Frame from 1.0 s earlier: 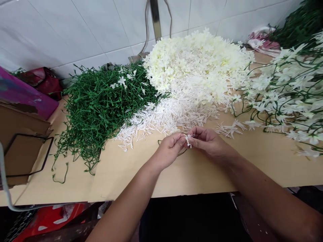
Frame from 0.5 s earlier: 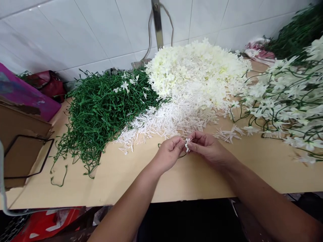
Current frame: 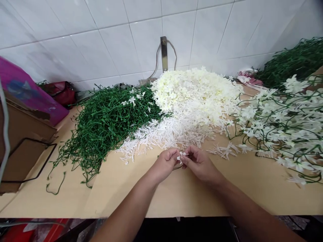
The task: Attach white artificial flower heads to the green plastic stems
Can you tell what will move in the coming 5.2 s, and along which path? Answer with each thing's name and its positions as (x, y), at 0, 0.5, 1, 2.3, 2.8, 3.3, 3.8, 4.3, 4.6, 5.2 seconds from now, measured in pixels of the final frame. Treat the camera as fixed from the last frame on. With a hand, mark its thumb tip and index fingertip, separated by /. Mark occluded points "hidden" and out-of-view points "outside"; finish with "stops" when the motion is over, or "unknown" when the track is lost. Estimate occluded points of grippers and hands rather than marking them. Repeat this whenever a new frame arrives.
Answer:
green plastic stem: (178, 167) (149, 163) (144, 171) (139, 159) stops
white artificial flower head: (180, 158) (149, 139) (147, 147) (162, 134) (177, 140) (181, 141) (182, 143) stops
white plastic stamen piece: hidden hidden hidden (194, 137) (200, 137) (193, 142) (192, 141) (192, 141) (192, 144) (192, 146)
left hand: (186, 152)/(179, 163) (150, 140)/(147, 148) (144, 146)/(145, 145) (164, 135)/(161, 133) (180, 143)/(173, 139) (181, 143)/(177, 142) (181, 145)/(179, 143) (186, 144)/(181, 143) (186, 145)/(182, 143) (187, 148)/(183, 144)
right hand: (180, 158)/(186, 159) (185, 154)/(181, 152) (191, 145)/(186, 147) (197, 139)/(197, 137) (198, 139)/(200, 141) (188, 145)/(191, 142) (187, 144)/(188, 143) (187, 143)/(188, 141) (187, 145)/(187, 145) (190, 147)/(188, 147)

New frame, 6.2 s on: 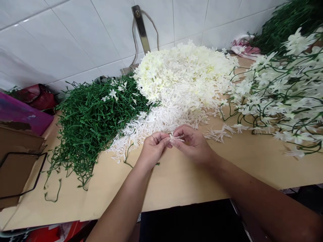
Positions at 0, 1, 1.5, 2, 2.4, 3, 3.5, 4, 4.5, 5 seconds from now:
green plastic stem: (126, 158) (126, 158) (126, 158) (126, 158) (124, 156) (131, 151) (145, 145) (145, 146) (149, 145) (149, 145)
white artificial flower head: (172, 138) (169, 140) (171, 141) (175, 138) (177, 142) (158, 155) (155, 142) (153, 144) (155, 143) (155, 147)
left hand: (175, 138)/(170, 140) (171, 139)/(167, 142) (173, 140)/(169, 140) (177, 145)/(177, 146) (139, 173)/(146, 165) (134, 150)/(138, 142) (144, 143)/(148, 146) (148, 142)/(152, 152) (152, 143)/(153, 156) (154, 145)/(154, 156)
right hand: (173, 140)/(175, 140) (170, 144)/(172, 141) (170, 143)/(176, 142) (174, 141)/(177, 137) (174, 145)/(177, 142) (157, 159)/(160, 157) (156, 144)/(159, 141) (153, 145)/(158, 146) (155, 143)/(160, 146) (154, 149)/(160, 147)

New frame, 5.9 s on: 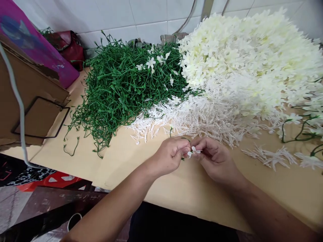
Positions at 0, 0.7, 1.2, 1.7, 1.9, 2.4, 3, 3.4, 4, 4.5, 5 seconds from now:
green plastic stem: (186, 139) (189, 146) (187, 146) (187, 144) (185, 144) (182, 146) (187, 144) (189, 139) (213, 137) hidden hidden
white artificial flower head: (193, 152) (197, 151) (196, 147) (195, 143) (194, 146) (193, 149) (194, 146) (193, 148) (235, 141) hidden hidden
left hand: (191, 146)/(184, 158) (193, 144)/(187, 155) (193, 142)/(190, 155) (192, 140)/(186, 152) (192, 143)/(185, 154) (193, 145)/(187, 157) (192, 143)/(187, 154) (192, 143)/(180, 153) (174, 129)/(182, 126) (185, 150)/(191, 146) (173, 152)/(178, 155)
right hand: (192, 152)/(195, 155) (195, 153)/(196, 153) (195, 147)/(198, 150) (194, 144)/(200, 147) (192, 148)/(199, 149) (191, 150)/(198, 150) (194, 150)/(198, 147) (193, 152)/(196, 147) (237, 141)/(233, 138) unknown

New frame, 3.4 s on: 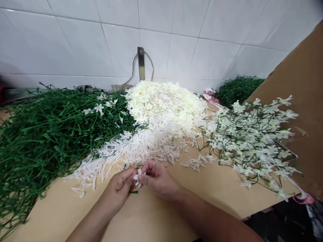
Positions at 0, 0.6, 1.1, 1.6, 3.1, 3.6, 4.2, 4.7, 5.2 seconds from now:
green plastic stem: (130, 171) (136, 161) (313, 87) hidden hidden hidden hidden hidden hidden
white artificial flower head: (139, 177) (153, 164) (293, 96) hidden hidden hidden hidden hidden hidden
white artificial flower head: hidden hidden hidden hidden hidden (127, 132) (151, 162) (147, 166) (148, 166)
left hand: (138, 173)/(131, 186) (117, 166)/(127, 160) (137, 181)/(143, 175) (125, 189)/(132, 190) (125, 137)/(126, 137) (127, 134)/(127, 135) (151, 166)/(148, 165) (151, 165)/(147, 167) (150, 167)/(146, 170)
right hand: (134, 182)/(142, 176) (149, 165)/(155, 161) (273, 99)/(272, 108) unknown

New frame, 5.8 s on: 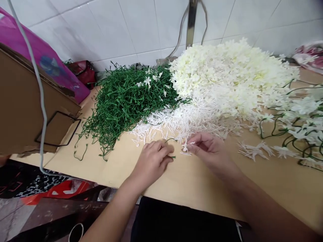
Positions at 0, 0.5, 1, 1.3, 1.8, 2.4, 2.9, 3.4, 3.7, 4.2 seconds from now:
green plastic stem: (168, 142) (152, 127) (173, 161) (172, 161) (170, 162) (168, 162) (174, 161) (169, 162) (172, 162) (173, 158)
left hand: (167, 157)/(172, 152) (155, 128)/(158, 122) (186, 145)/(188, 150) (184, 144)/(186, 151) (181, 145)/(182, 153) (179, 143)/(182, 153) (177, 145)/(176, 152) (181, 140)/(182, 150) (182, 141)/(183, 150) (179, 141)/(178, 145)
right hand: (185, 146)/(188, 148) (186, 141)/(190, 141) (192, 140)/(193, 142) (189, 141)/(191, 143) (185, 145)/(187, 147) (183, 143)/(184, 145) (180, 144)/(184, 146) (183, 140)/(186, 143) (184, 139)/(188, 142) (180, 145)/(184, 143)

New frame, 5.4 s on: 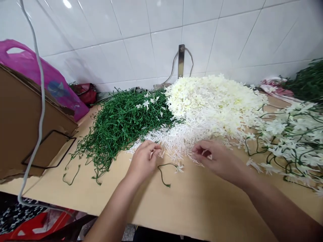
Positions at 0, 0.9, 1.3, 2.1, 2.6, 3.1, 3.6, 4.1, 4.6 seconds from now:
white artificial flower head: hidden (170, 128) (175, 141) (192, 151) (186, 147) (186, 145) (188, 146) stops
left hand: (159, 149)/(163, 151) (173, 128)/(169, 129) (175, 140)/(176, 138) (192, 152)/(192, 155) (187, 145)/(183, 146) (187, 146)/(184, 147) (188, 145)/(185, 146) (189, 147)/(185, 146) (190, 147)/(185, 145)
right hand: (192, 155)/(191, 156) (197, 135)/(189, 133) (196, 128)/(193, 129) (199, 144)/(201, 144) (190, 147)/(191, 148) (191, 149)/(189, 151) (188, 149)/(188, 150) (189, 147)/(192, 149) (190, 147)/(192, 148)

